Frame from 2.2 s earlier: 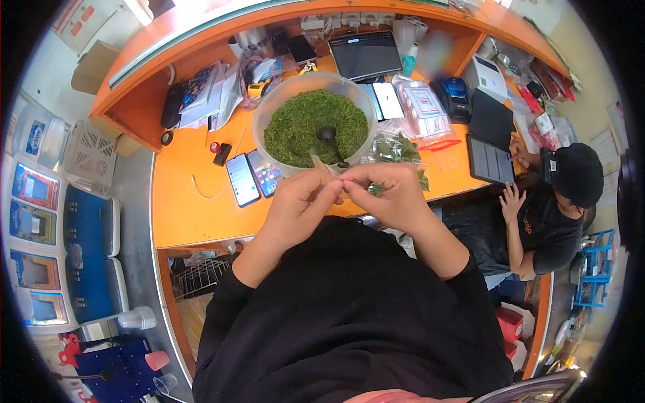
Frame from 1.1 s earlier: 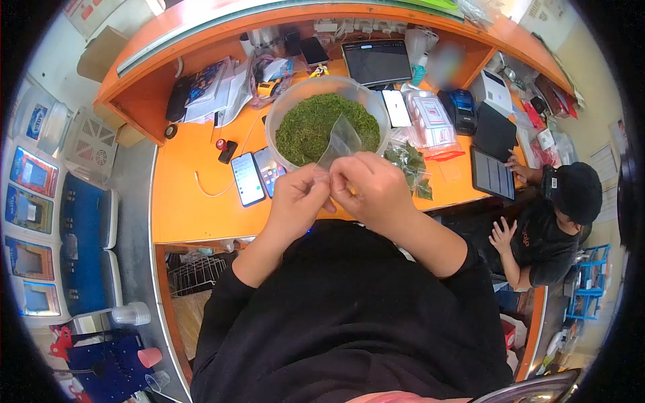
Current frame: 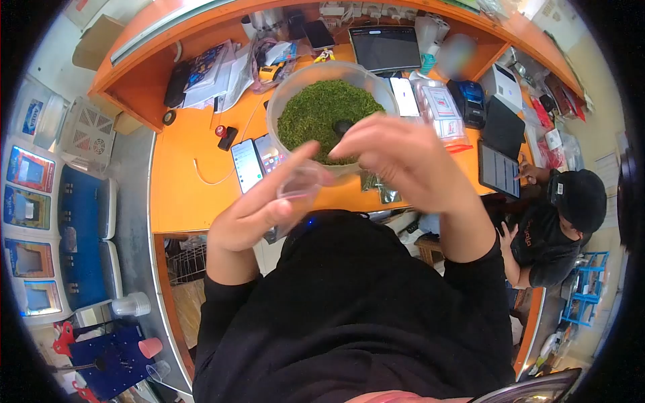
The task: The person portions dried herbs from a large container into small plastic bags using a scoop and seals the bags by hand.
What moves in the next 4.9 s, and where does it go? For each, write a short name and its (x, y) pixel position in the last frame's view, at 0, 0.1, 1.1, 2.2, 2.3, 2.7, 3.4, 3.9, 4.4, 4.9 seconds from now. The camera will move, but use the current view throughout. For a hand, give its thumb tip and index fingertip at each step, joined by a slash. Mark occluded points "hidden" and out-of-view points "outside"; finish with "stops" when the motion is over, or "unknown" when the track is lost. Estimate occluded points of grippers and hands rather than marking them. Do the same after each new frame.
black long-handled scoop: (344, 129) (344, 129) (374, 115) (389, 112) (372, 121) hidden hidden (320, 147) stops
small clear zip bag: (298, 193) (278, 183) (263, 106) (328, 110) (328, 110) (349, 111) (374, 143) (416, 158) (455, 171) (418, 163)
left hand: (286, 205)/(311, 151) (272, 203)/(287, 134) (270, 118)/(243, 83) (343, 122)/(324, 89) (342, 119)/(326, 84) (340, 111)/(335, 94) (358, 127)/(357, 120) (411, 150)/(409, 145) (448, 160)/(447, 161) (425, 163)/(424, 146)
right hand: (358, 184)/(344, 161) (368, 177)/(352, 146) (383, 99)/(378, 102) (388, 123)/(381, 113) (380, 128)/(365, 114) (347, 120)/(356, 100) (390, 130)/(388, 124) (418, 153)/(417, 146) (467, 166)/(461, 166) (455, 172)/(456, 168)

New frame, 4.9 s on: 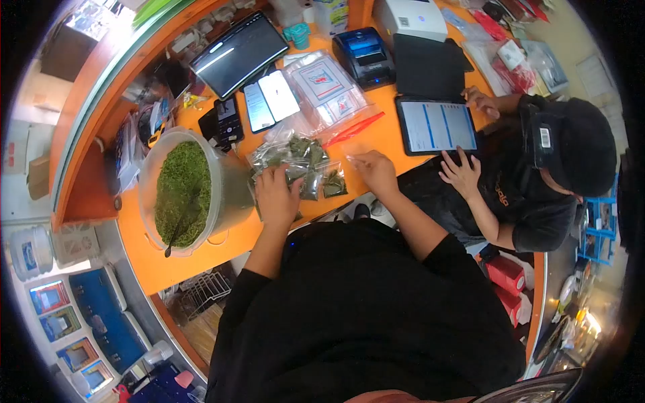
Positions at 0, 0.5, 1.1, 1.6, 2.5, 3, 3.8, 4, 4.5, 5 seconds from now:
black long-handled scoop: (179, 228) (179, 228) (179, 228) (179, 228) (179, 228) (179, 228) (173, 181) (185, 175) (180, 193) (198, 185)
small clear zip bag: (353, 155) (323, 196) (367, 200) (354, 200) (319, 211) (297, 217) (150, 283) (135, 277) (121, 271) (115, 263)
left hand: (297, 181)/(286, 165) (320, 200)/(319, 208) (370, 206)/(365, 214) (350, 192)/(343, 179) (346, 218)/(345, 198) (298, 235)/(301, 214) (145, 285)/(138, 270) (140, 276)/(123, 269) (129, 273)/(107, 262) (122, 267)/(102, 253)
right hand: (355, 164)/(356, 157) (325, 215)/(324, 206) (374, 188)/(378, 187) (365, 208)/(364, 205) (361, 246)/(342, 230) (313, 213)/(312, 208) (146, 207)/(152, 195) (156, 183)/(163, 173) (162, 218)/(162, 217) (176, 200)/(175, 193)

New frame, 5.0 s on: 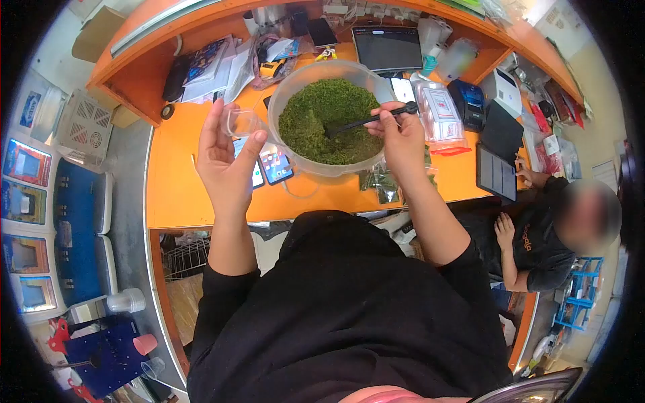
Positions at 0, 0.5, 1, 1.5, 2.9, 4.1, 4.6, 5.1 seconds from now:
black long-handled scoop: (370, 119) (357, 106) (362, 113) (414, 99) hidden (375, 152) stops
small clear zip bag: (244, 125) (274, 112) (259, 115) (329, 108) (366, 139) (489, 175) (469, 193) (415, 183)
left hand: (262, 134)/(224, 103) (290, 121)/(251, 85) (276, 120)/(240, 90) (346, 120)/(311, 67) (358, 116)/(358, 108) (481, 168)/(482, 165) (459, 188)/(460, 188) (430, 200)/(430, 175)
right hand: (381, 112)/(380, 107) (367, 119)/(359, 112) (375, 103)/(370, 100) (445, 102)/(442, 95) (386, 116)/(383, 111) (495, 168)/(495, 165) (478, 187)/(473, 186) (453, 167)/(448, 164)

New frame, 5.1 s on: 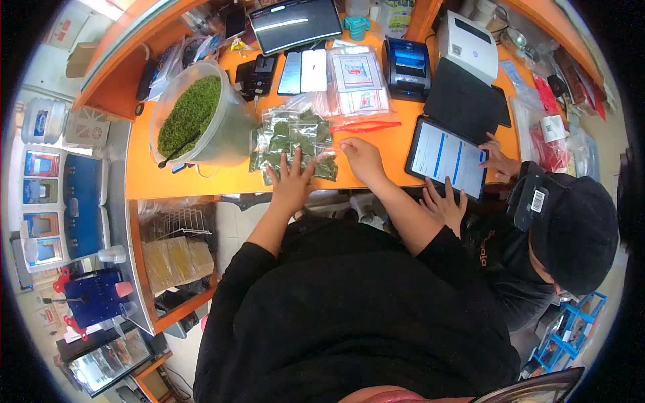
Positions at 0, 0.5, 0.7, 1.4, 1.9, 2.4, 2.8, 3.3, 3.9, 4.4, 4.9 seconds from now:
stack of empty zip bags: (304, 104) (307, 103) (319, 80) (382, 165) (333, 181) (350, 196) (365, 172) (345, 189) (341, 178) (346, 174) (351, 155)
pile of herb-filled bags: (292, 141) (293, 144) (293, 145) (291, 127) (283, 128) stops
left hand: (316, 186)/(314, 156) (329, 189)/(329, 161) (325, 171)/(322, 150) (320, 141)/(318, 126) (331, 162)/(339, 174) (351, 185)/(349, 199) (362, 194)/(347, 158) (347, 200)/(352, 166) (348, 193)/(346, 154) (346, 190)/(341, 154) (343, 177)/(330, 141)
right hand: (342, 146)/(342, 143) (321, 102)/(328, 103) (328, 83)/(332, 81) (398, 155)/(400, 152) (343, 188)/(342, 177) (354, 195)/(355, 194) (377, 177)/(383, 167) (355, 195)/(356, 189) (354, 189)/(356, 178) (358, 180)/(364, 167) (382, 145)/(382, 133)

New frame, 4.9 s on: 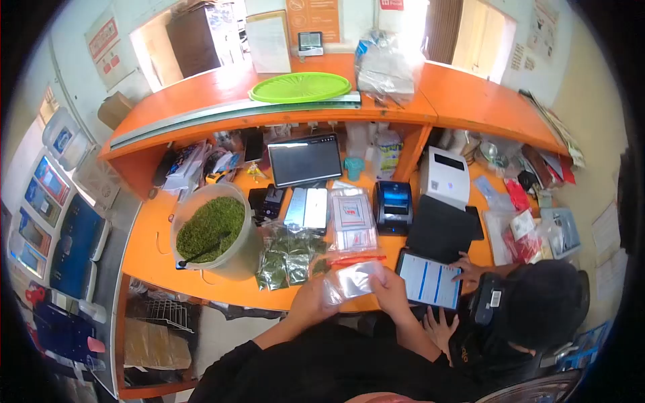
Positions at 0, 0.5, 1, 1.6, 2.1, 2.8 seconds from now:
stack of empty zip bags: (345, 285) (314, 253) (309, 249) (302, 259) stops
small clear zip bag: (372, 277) (359, 281) stops
small clear zip bag: hidden hidden hidden (338, 267) (318, 299) (201, 308)
left hand: (338, 302)/(330, 274) (321, 265)/(304, 238) (322, 255)/(306, 231) (335, 273)/(333, 279) (315, 295)/(313, 303) (192, 308)/(216, 294)
right hand: (370, 277)/(371, 268) (354, 294)/(356, 288) (354, 288)/(356, 284) (344, 268)/(346, 264) (319, 297)/(317, 295) (206, 314)/(204, 310)

